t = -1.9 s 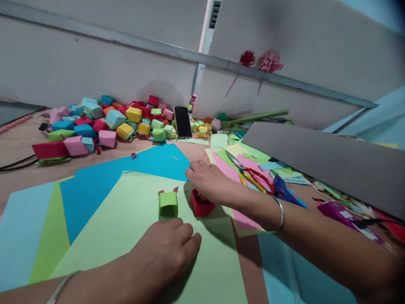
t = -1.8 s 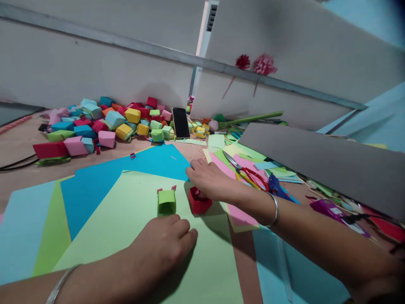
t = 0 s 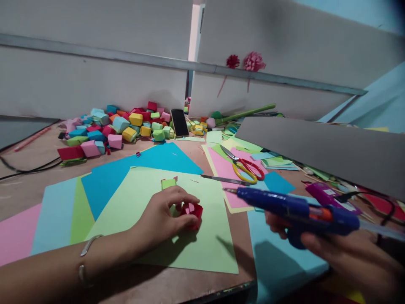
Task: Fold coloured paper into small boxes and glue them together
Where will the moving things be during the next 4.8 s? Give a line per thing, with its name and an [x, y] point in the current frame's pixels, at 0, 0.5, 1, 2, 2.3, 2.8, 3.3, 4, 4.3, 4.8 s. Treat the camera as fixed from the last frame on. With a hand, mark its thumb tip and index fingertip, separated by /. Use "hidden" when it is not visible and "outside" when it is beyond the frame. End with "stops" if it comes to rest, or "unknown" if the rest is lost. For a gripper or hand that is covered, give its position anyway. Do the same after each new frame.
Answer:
red paper box: [193, 215] [189, 212] [189, 213] [187, 214] [188, 214] [188, 209] [186, 179] [213, 185] [219, 182] hidden
light green paper box: [168, 184] [168, 184] [168, 184] [168, 184] [168, 184] [168, 184] [168, 184] [179, 188] [185, 182] [186, 188]
blue hot glue gun: hidden [255, 226] [246, 226] [283, 173] [281, 182] [285, 184] stops
left hand: [193, 214]/[198, 205] [189, 213]/[189, 208] [192, 213]/[191, 211] [192, 215]/[184, 211] [195, 212]/[177, 205] [183, 207]/[178, 186] [174, 180]/[173, 171] [172, 195]/[180, 179] [183, 188]/[182, 174] [187, 196]/[188, 179]

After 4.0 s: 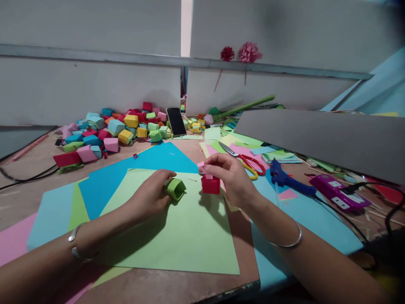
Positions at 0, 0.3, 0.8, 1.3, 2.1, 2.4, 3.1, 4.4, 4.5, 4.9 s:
red paper box: [211, 184] [217, 181] hidden hidden hidden hidden hidden [191, 184] stops
light green paper box: [176, 189] [182, 182] [182, 188] [184, 192] [180, 190] [181, 192] [180, 194] [174, 181] stops
left hand: [169, 196]/[177, 179] [179, 189]/[179, 174] [183, 197]/[184, 179] [186, 200]/[188, 181] [170, 198]/[179, 173] [167, 202]/[177, 175] [170, 200]/[177, 177] [175, 180]/[171, 167] [175, 180]/[172, 166] [177, 183]/[174, 169]
right hand: [203, 167]/[205, 166] [198, 177]/[196, 180] [190, 187]/[187, 192] [191, 186]/[189, 195] [189, 201]/[184, 194] [189, 203]/[184, 197] [190, 200]/[186, 200] [194, 193]/[186, 177] [197, 191]/[186, 174] [190, 197]/[186, 177]

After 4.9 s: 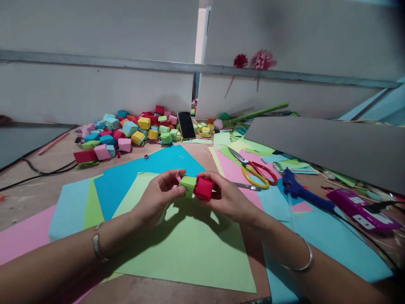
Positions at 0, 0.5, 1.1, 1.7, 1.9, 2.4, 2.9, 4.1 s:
red paper box: [203, 188] [203, 187] [201, 190] [196, 185] [195, 189] [196, 193] [200, 199] [199, 184]
light green paper box: [188, 186] [185, 186] [183, 184] [179, 177] [179, 178] [179, 180] [187, 188] [183, 180]
left hand: [188, 187]/[185, 173] [185, 178]/[188, 181] [178, 170]/[184, 173] [185, 182]/[182, 174] [184, 182]/[181, 173] [185, 182]/[182, 175] [192, 197]/[190, 178] [190, 190]/[188, 172]
right hand: [200, 202]/[196, 181] [198, 202]/[195, 178] [203, 204]/[194, 180] [200, 186]/[193, 187] [196, 187]/[192, 186] [195, 202]/[187, 174] [199, 204]/[188, 181] [197, 193]/[195, 172]

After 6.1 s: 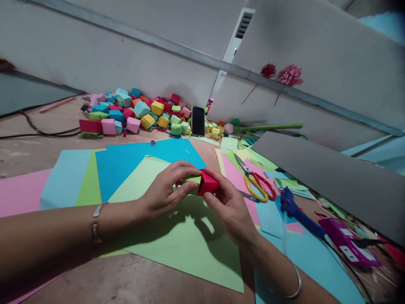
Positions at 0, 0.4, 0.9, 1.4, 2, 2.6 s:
light green paper box: [194, 183] [188, 180] [189, 180] [200, 180] stops
left hand: [195, 183]/[202, 175] [195, 179]/[200, 170] [198, 183]/[201, 154] [192, 175]/[195, 170] [201, 183]/[197, 178] [198, 187]/[198, 171]

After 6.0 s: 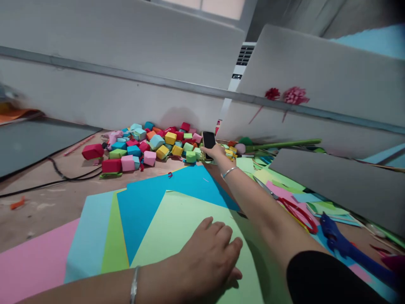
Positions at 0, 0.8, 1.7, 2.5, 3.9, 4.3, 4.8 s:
black smartphone: [209, 143] [264, 167] [297, 225] stops
left hand: [243, 277]/[241, 246] [224, 256]/[235, 241] [223, 250]/[231, 234] [220, 245]/[223, 236] stops
right hand: [208, 146]/[213, 145] [257, 173]/[270, 168] [337, 247]/[307, 238] [354, 261]/[317, 243] [338, 242]/[308, 229] [343, 246]/[310, 231] [346, 253]/[327, 229]

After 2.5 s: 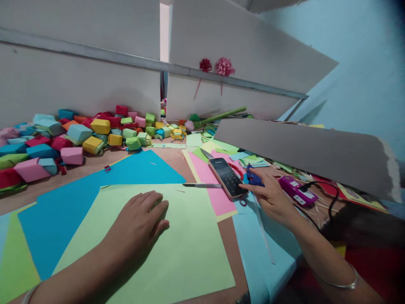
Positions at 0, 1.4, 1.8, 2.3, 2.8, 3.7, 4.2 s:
right hand: [257, 189]/[239, 186] [251, 181]/[236, 178] [252, 182]/[236, 179] [252, 186]/[244, 174] [242, 191]/[243, 175] [248, 190]/[238, 182] [248, 190]/[242, 175]

